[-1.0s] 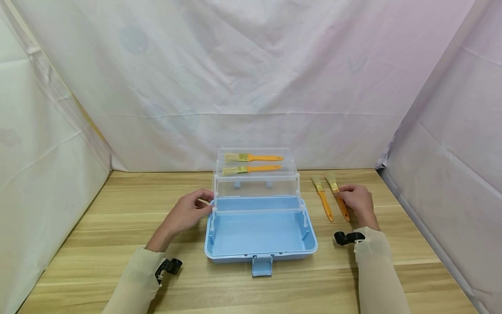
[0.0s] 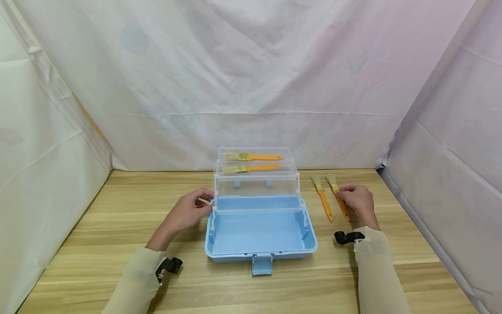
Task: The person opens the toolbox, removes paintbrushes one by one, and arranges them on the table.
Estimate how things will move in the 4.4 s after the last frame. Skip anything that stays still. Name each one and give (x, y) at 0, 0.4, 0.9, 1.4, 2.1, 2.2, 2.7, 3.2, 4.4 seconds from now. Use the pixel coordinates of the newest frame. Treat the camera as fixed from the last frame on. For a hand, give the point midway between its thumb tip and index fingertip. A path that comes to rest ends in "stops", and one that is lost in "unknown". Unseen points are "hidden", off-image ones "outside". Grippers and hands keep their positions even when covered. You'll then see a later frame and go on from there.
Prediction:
right hand: (341, 194) (341, 194) (342, 192) (337, 181) (316, 180) (313, 183) (304, 191) (302, 196) unknown

